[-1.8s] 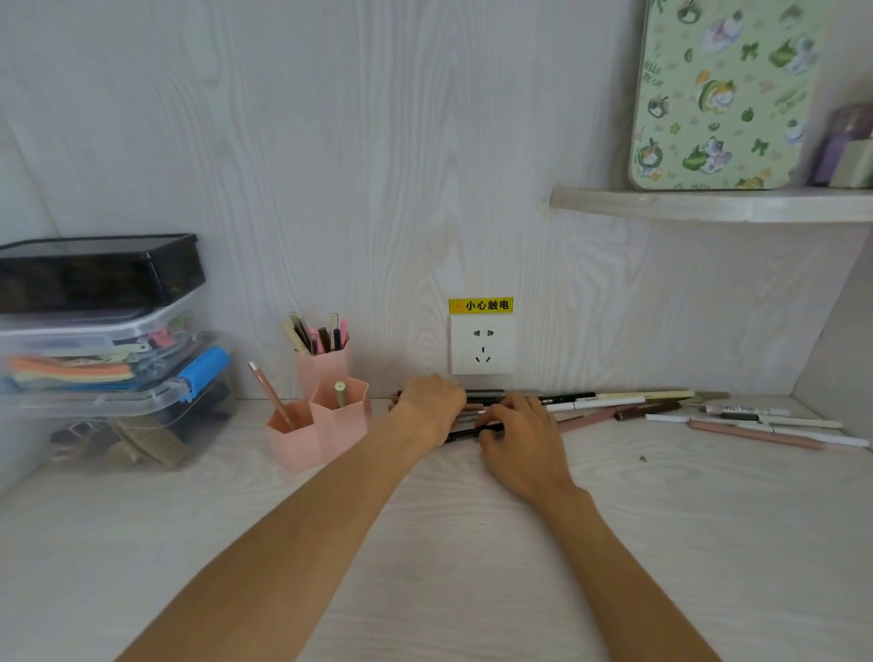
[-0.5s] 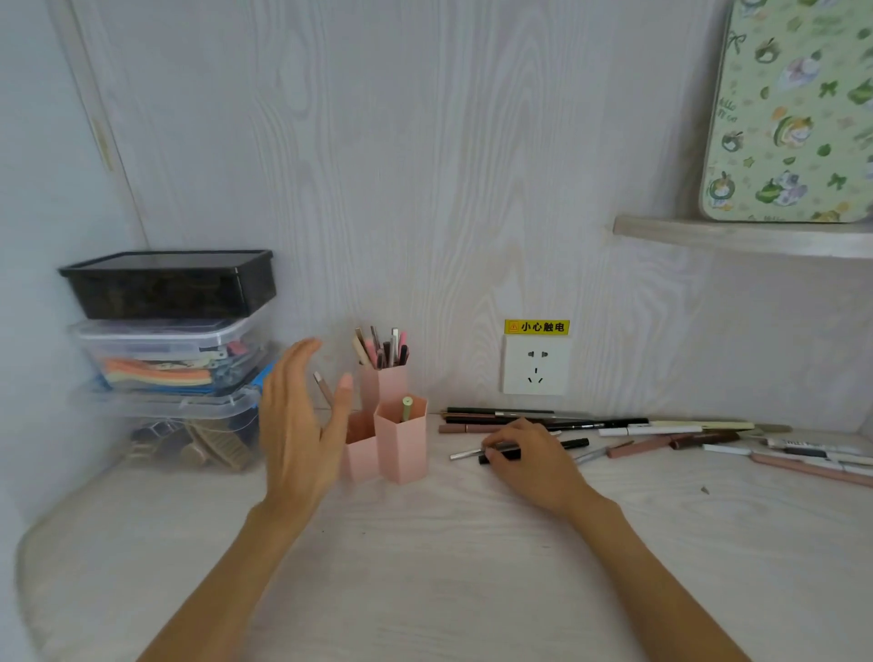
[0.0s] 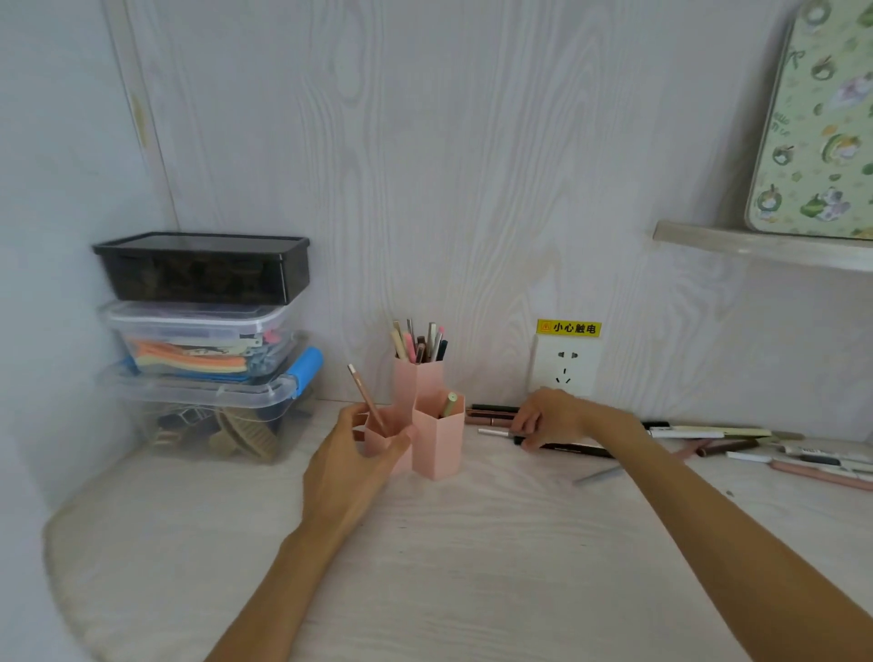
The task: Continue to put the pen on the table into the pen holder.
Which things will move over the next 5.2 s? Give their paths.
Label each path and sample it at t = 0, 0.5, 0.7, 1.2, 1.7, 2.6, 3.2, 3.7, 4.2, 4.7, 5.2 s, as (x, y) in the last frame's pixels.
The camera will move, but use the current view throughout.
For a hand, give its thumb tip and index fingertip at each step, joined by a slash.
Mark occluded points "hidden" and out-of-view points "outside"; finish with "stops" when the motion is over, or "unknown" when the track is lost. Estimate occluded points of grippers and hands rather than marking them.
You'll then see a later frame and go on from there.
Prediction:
slim silver pen: (507, 434) (513, 275) (447, 289) hidden hidden hidden hidden hidden hidden hidden hidden
gray pen: (607, 472) (607, 472) (607, 472) (607, 472) (530, 455) (461, 432) (435, 456) (379, 403) hidden hidden hidden
black pen: (566, 448) (566, 448) (566, 448) (566, 448) (566, 448) (566, 448) (566, 448) (566, 448) (533, 456) (436, 419) (369, 374)
dusty pink pen: (491, 422) (491, 422) (491, 422) (491, 422) (491, 422) (491, 422) (491, 422) (491, 422) (491, 422) (491, 422) (511, 449)
left hand: (412, 427)/(374, 405) (416, 430)/(378, 406) (420, 435)/(385, 413) (414, 437)/(379, 418) (415, 430)/(384, 402) (430, 398)/(433, 394) (441, 455)/(445, 446) (377, 386)/(390, 386) (423, 411)/(434, 400) (405, 423)/(416, 409) (352, 331)/(347, 313)
right hand: (524, 448)/(511, 435) (524, 261)/(549, 232) (452, 277)/(473, 214) (512, 342)/(495, 341) (538, 455)/(516, 438) (551, 454)/(525, 430) (550, 453)/(524, 431) (550, 453)/(525, 431) (536, 456)/(515, 429) (533, 446)/(526, 414) (533, 448)/(521, 439)

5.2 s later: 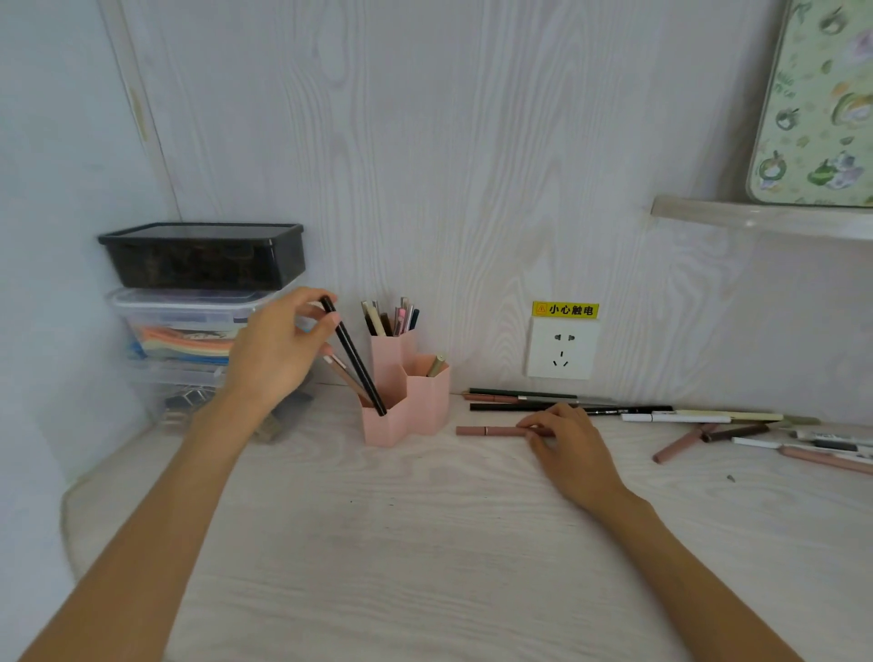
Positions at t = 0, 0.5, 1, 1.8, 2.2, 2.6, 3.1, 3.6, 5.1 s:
dusty pink pen: (502, 431) (502, 432) (445, 416) (368, 382) (368, 382) hidden hidden hidden hidden
black pen: (518, 407) (518, 407) (518, 407) (516, 427) (508, 430) (523, 321) (459, 354) (447, 361) (447, 361)
slim silver pen: hidden hidden hidden hidden hidden (501, 405) (501, 405) (501, 405) (414, 350)
black pen with white lettering: (628, 410) (628, 410) (628, 410) (628, 410) (628, 410) (628, 410) (628, 410) (628, 410) (510, 439)
left hand: (339, 313)/(335, 296) (354, 356)/(336, 329) (419, 401)/(426, 398) (361, 376)/(354, 343) (346, 387)/(298, 371) (398, 420)/(373, 393) (399, 415)/(374, 386) (387, 416)/(331, 371) (417, 341)/(406, 349)
right hand: (527, 431)/(516, 422) (526, 430)/(515, 421) (476, 428)/(461, 412) (515, 427)/(499, 416) (504, 439)/(495, 428) (532, 315)/(550, 294) (448, 356)/(463, 305) (535, 387)/(534, 355) (518, 437)/(509, 406)

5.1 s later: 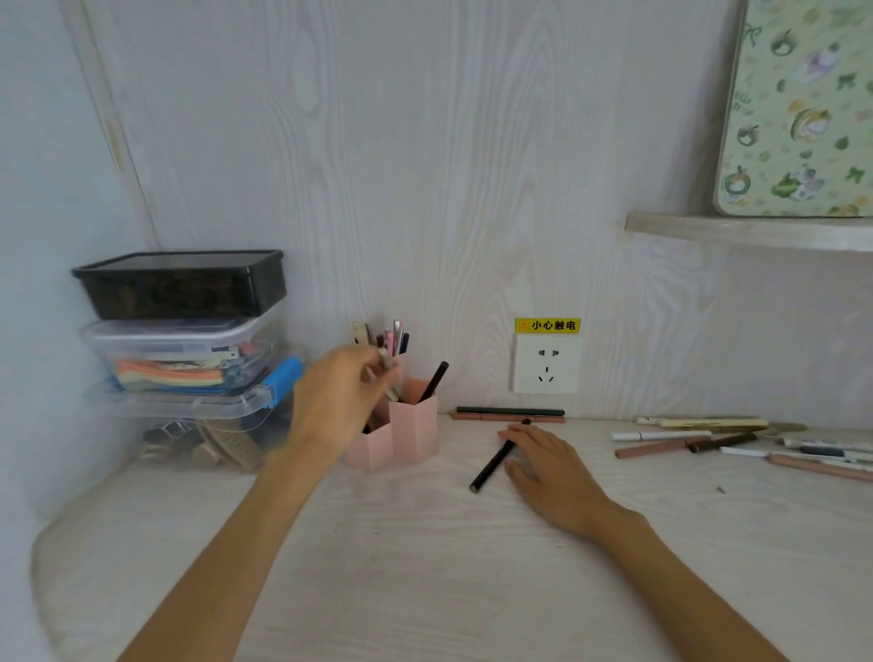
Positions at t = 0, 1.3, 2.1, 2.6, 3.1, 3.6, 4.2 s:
black pen with white lettering: (499, 457) (434, 381) stops
dark green pencil: (510, 411) (510, 411) (490, 410) (493, 436) (415, 280) hidden hidden
pink pencil: (509, 419) (509, 419) (509, 419) (509, 419) (509, 419) (509, 419) (477, 435)
left hand: (399, 363)/(388, 372) (380, 433)/(337, 404) (388, 441)/(349, 418) stops
right hand: (506, 456)/(496, 424) (421, 371)/(423, 355) (514, 434)/(504, 407) (503, 430)/(503, 427) (428, 270)/(466, 195) (398, 322)/(388, 309) (495, 430)/(491, 429)

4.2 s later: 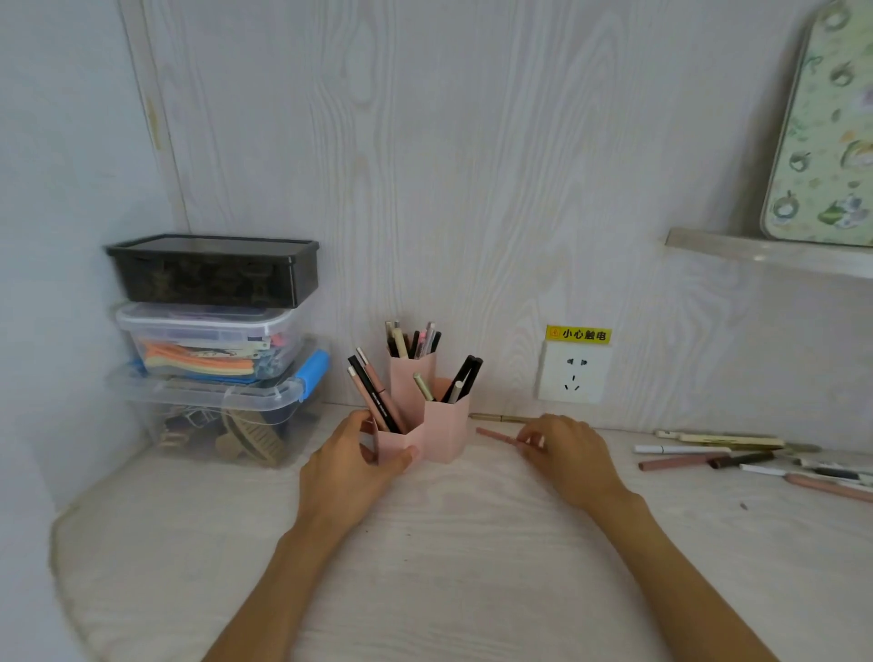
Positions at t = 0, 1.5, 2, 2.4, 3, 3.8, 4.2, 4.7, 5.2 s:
tan pencil: (510, 419) (512, 428) (483, 278) hidden hidden hidden hidden hidden hidden
dusty pink pen: (679, 461) (679, 461) (679, 461) (679, 461) (679, 461) (679, 461) (603, 474) (543, 451) (401, 384)
white pen: (682, 449) (682, 449) (682, 449) (682, 449) (682, 449) (682, 449) (614, 463) (553, 502) (553, 502)
dark brown pen: (742, 460) (742, 460) (742, 460) (742, 460) (742, 460) (704, 464) (663, 470) (598, 465) (599, 460)
left hand: (418, 443)/(383, 415) (417, 443)/(378, 414) (416, 442)/(377, 413) (418, 443)/(381, 418) (443, 451)/(406, 419) (654, 470)/(643, 429) (576, 475)/(577, 467) (536, 441)/(528, 434) (387, 355)/(340, 335)
right hand: (521, 436)/(516, 435) (517, 432)/(509, 419) (499, 259)/(533, 198) (418, 338)/(413, 329) (594, 421)/(580, 412) (715, 468)/(691, 437) (662, 468)/(639, 451) (579, 466)/(571, 459) (562, 462)/(557, 451)

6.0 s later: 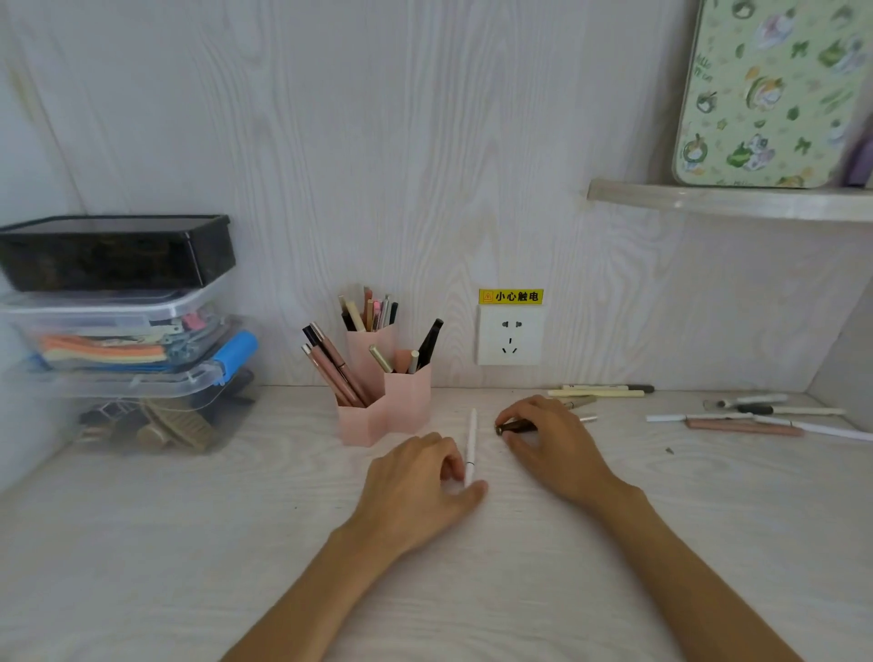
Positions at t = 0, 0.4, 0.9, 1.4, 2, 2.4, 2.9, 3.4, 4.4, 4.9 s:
white pen: (471, 448) (431, 426) (419, 423) (428, 440) (386, 304) (397, 329) (410, 354) (410, 354) hidden hidden
dark brown pen: (535, 424) (524, 427) (523, 429) (523, 429) (523, 429) (523, 429) (509, 429) (400, 289) (416, 354) (416, 354)
slim gold pen: (576, 403) (576, 403) (576, 403) (576, 403) (576, 403) (576, 403) (576, 403) (576, 403) (576, 403) (507, 430)
cream yellow pen: (596, 393) (596, 393) (596, 393) (596, 393) (596, 393) (596, 393) (596, 393) (596, 393) (588, 393) (521, 420)
left hand: (494, 480)/(461, 474) (459, 475)/(436, 443) (390, 432)/(390, 429) (423, 452)/(406, 438) (383, 277)/(383, 275) (413, 349)/(416, 335) (328, 388)/(287, 396) (346, 403)/(339, 388) (405, 447)/(408, 438) (465, 432)/(460, 417)
right hand: (506, 434)/(497, 426) (502, 432)/(484, 424) (491, 434)/(468, 412) (489, 435)/(469, 412) (488, 435)/(468, 412) (494, 436)/(481, 391) (498, 433)/(491, 423) (414, 266)/(418, 225) (568, 415)/(569, 383) (522, 420)/(500, 406)

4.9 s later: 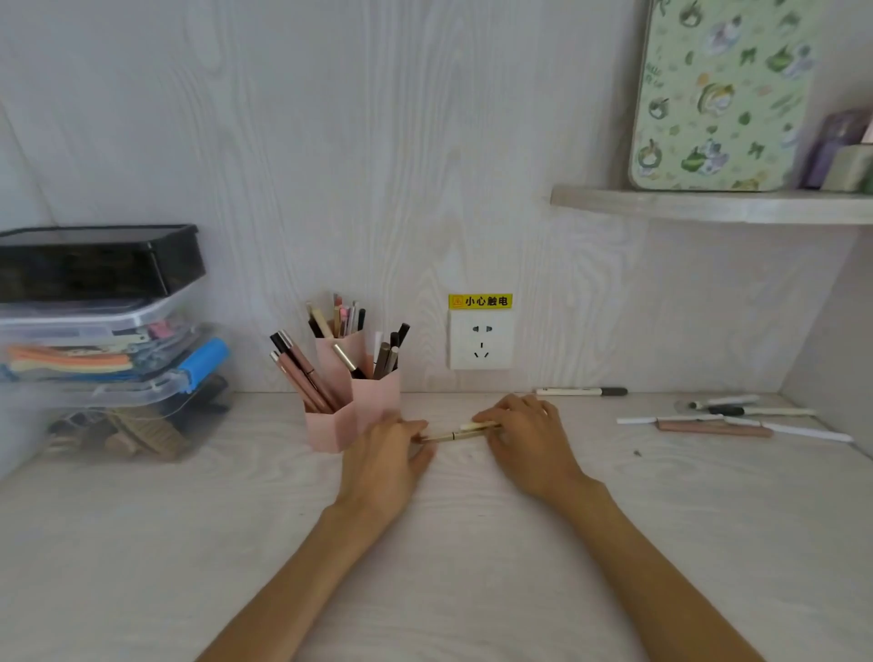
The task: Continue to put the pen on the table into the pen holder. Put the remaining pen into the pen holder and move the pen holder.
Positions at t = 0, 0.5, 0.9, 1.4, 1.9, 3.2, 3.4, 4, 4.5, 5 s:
slim gold pen: (453, 435) (379, 414) (283, 273) hidden hidden hidden hidden hidden hidden hidden
cream yellow pen: (488, 424) (476, 432) (472, 433) (472, 433) (485, 417) (364, 354) (371, 360) stops
dusty pink pen: (713, 429) (713, 429) (713, 429) (713, 429) (713, 429) (713, 429) (713, 429) (713, 429) (630, 426) (513, 439)
bunch of white pens: (734, 412) (734, 412) (734, 412) (734, 412) (734, 412) (734, 412) (734, 412) (755, 417) (671, 406) (566, 409)
left hand: (433, 436)/(430, 422) (349, 359)/(352, 351) (272, 206)/(258, 206) (349, 327)/(337, 302) (338, 427)/(271, 387) (342, 424)/(303, 398) (328, 424)/(285, 420) (564, 428)/(562, 392) (616, 409)/(593, 390) (485, 430)/(484, 425)
right hand: (492, 424)/(471, 411) (460, 443)/(451, 420) (463, 445)/(453, 422) (470, 441)/(457, 407) (492, 424)/(492, 422) (357, 354)/(345, 325) (423, 372)/(407, 361) (708, 423)/(731, 393) (653, 419)/(648, 395) (552, 434)/(534, 403)

